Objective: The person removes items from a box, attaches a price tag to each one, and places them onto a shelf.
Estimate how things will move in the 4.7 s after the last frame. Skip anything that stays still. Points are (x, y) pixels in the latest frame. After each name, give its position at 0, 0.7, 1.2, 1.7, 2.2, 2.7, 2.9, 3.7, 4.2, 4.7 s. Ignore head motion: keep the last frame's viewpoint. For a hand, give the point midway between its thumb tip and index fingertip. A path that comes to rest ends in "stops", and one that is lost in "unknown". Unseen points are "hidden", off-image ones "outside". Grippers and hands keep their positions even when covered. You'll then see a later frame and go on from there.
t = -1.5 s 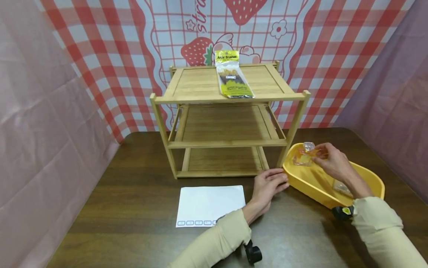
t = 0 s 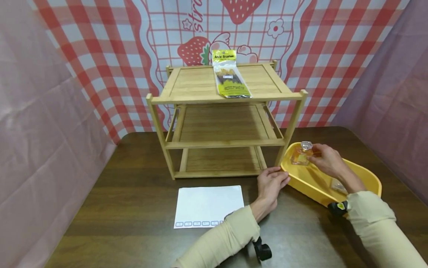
clear glass perfume bottle: (302, 154) (302, 156) (302, 157) (301, 157) (302, 157) (303, 156) (306, 156) (319, 150) (315, 151) (302, 161)
left hand: (289, 170) (289, 171) (289, 171) (289, 171) (289, 171) (289, 171) (289, 171) (289, 171) (279, 169) (261, 168)
right hand: (311, 153) (311, 154) (310, 155) (309, 156) (310, 155) (311, 155) (313, 155) (326, 151) (326, 153) (313, 162)

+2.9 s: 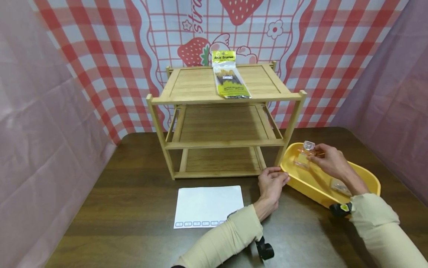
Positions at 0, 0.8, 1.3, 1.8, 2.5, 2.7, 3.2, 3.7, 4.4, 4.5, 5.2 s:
clear glass perfume bottle: (305, 156) (318, 150) (314, 151) (301, 161) (281, 171) (276, 173) (268, 180) (263, 183) stops
left hand: (288, 171) (288, 171) (278, 169) (261, 168) (240, 170) (233, 168) (217, 168) (205, 169) (196, 172) stops
right hand: (313, 155) (326, 151) (325, 153) (312, 162) (290, 170) (284, 172) (275, 177) (270, 180) (269, 180) (269, 181) (272, 178)

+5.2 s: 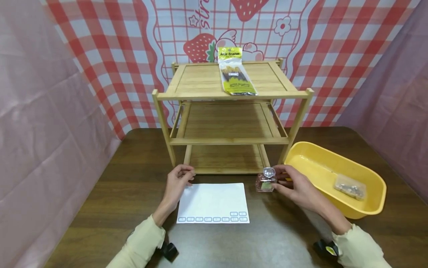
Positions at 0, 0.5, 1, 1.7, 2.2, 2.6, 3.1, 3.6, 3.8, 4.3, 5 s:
left hand: (197, 170) (193, 172) (190, 175) (192, 179) (192, 181) (191, 184) (192, 186) (191, 185) (191, 185) (191, 184) (191, 178)
right hand: (275, 177) (287, 171) (263, 181) (242, 185) (242, 185) (241, 186) (241, 188) (240, 188) (242, 188) (241, 187) (244, 183)

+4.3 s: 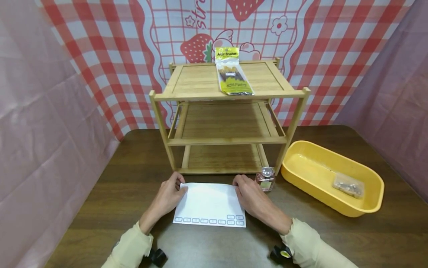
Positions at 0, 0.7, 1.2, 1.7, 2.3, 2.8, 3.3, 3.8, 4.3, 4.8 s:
white sheet of price stickers: (210, 204) (212, 202) (213, 195) (215, 186) (220, 184) (218, 180) (217, 177) stops
small blue-bordered price tag: (231, 217) (232, 216) (234, 209) (235, 202) (231, 200) (231, 196) (230, 193) stops
left hand: (190, 185) (190, 179) (188, 172) (191, 167) (215, 176) (220, 182) stops
right hand: (239, 187) (242, 183) (247, 177) (249, 170) (247, 165) (250, 163) (249, 173) (239, 185) stops

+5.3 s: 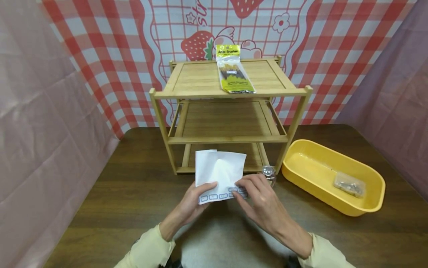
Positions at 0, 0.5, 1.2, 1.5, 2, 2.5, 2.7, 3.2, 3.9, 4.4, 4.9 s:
small blue-bordered price tag: (233, 189) (233, 191) (234, 192) (234, 192) (234, 192) (235, 190) (235, 189) (235, 188) (242, 178) stops
left hand: (221, 180) (223, 181) (224, 183) (224, 183) (224, 183) (224, 183) (224, 183) (224, 183) (224, 182) (211, 171) (195, 175)
right hand: (238, 188) (239, 190) (242, 191) (241, 190) (241, 188) (242, 187) (243, 187) (243, 185) (250, 178) stops

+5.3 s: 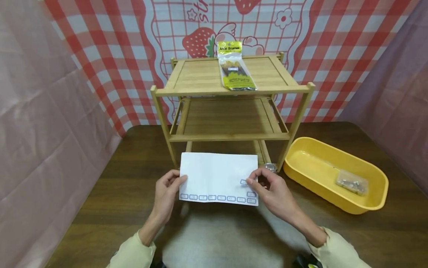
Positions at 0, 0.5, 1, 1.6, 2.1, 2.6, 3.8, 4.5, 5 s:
white sheet of price stickers: (219, 179) (216, 189) (216, 195) (216, 197) stops
small blue-bordered price tag: (244, 182) (239, 192) (238, 195) (238, 198) (239, 199) (241, 194) (235, 194) (238, 192) (246, 190)
left hand: (191, 176) (191, 186) (191, 195) (191, 198) (191, 199) (189, 196) (236, 193) (238, 190) (246, 187)
right hand: (251, 181) (247, 189) (246, 193) (246, 195) (247, 195) (249, 191) (243, 192) (248, 191) (256, 189)

